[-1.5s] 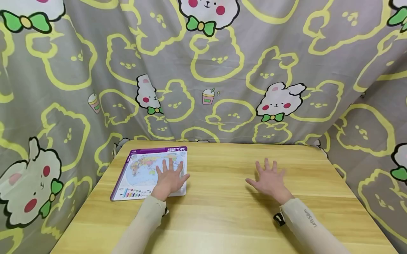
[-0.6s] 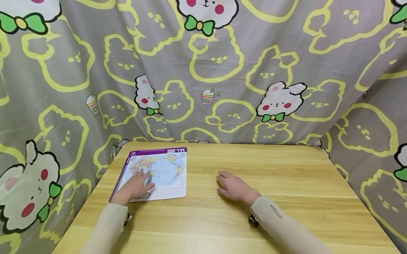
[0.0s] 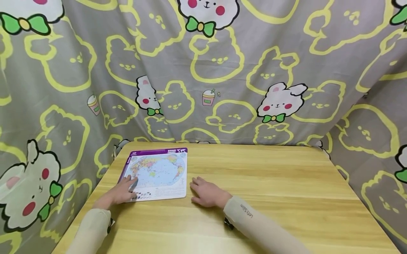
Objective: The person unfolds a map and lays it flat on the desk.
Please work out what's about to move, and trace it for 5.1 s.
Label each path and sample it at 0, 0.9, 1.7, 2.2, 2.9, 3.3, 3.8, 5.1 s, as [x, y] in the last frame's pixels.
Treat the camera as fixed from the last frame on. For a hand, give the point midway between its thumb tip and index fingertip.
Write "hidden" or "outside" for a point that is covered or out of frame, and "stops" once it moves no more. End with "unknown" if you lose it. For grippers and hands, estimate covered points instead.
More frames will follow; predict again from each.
purple-edged folding world map: [153, 174] [153, 175] [160, 175] [164, 176] [174, 176] [180, 176] [188, 177] [201, 176]
right hand: [190, 193] [173, 197] unknown

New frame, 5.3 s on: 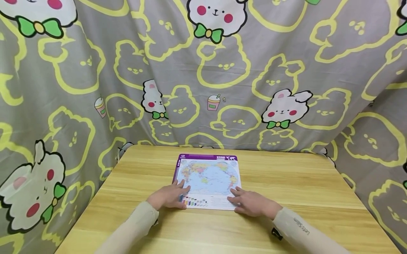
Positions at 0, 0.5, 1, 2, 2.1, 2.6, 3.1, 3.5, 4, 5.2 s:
purple-edged folding world map: [207, 180] [212, 181] [217, 181] [226, 182] [225, 182] [225, 183] stops
right hand: [231, 206] [237, 206] [242, 206] [249, 205] [249, 205] [250, 201] [251, 198] [251, 194] [251, 191] [250, 186]

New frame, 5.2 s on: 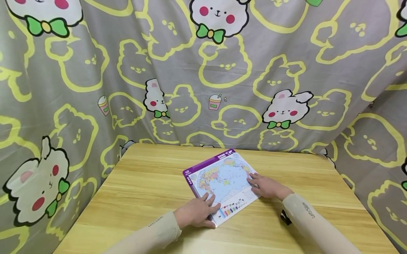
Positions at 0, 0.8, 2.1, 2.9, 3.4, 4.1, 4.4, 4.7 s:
left hand: [219, 219] [223, 221] [216, 206] [200, 181] [199, 178] [199, 180] stops

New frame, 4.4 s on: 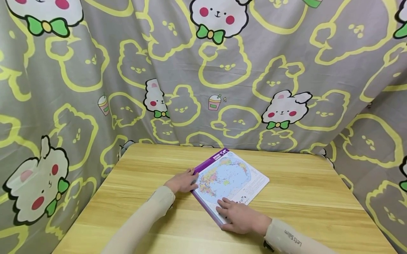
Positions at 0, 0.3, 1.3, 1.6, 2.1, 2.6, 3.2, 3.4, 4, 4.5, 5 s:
purple-edged folding world map: [224, 184] [224, 184] [224, 183] [223, 183] [222, 182] [222, 182] [221, 181] [220, 181] [220, 180] [219, 179] [219, 177]
left hand: [198, 181] [198, 182] [197, 187] [197, 189] [196, 191] [197, 194] [197, 196] stops
right hand: [218, 220] [219, 220] [223, 220] [224, 218] [226, 217] [227, 214] [230, 212] [231, 211] [232, 208] [232, 205] unknown

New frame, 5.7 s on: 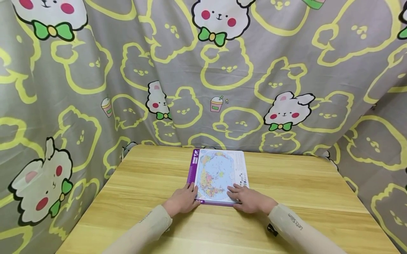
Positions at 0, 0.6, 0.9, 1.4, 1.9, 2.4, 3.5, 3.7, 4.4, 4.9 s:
left hand: [199, 197] [198, 196] [196, 196] [190, 195] stops

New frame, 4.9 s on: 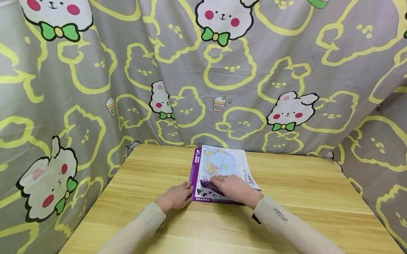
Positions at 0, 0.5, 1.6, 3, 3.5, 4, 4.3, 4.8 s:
purple-edged folding world map: [223, 173] [228, 172] [234, 174] [236, 173] stops
left hand: [193, 195] [195, 194] [195, 197] [182, 197] [178, 196] [176, 195] [173, 195] [168, 195]
right hand: [214, 184] [223, 178] [250, 173] [275, 175] [283, 177] [289, 179] [292, 181] [296, 185]

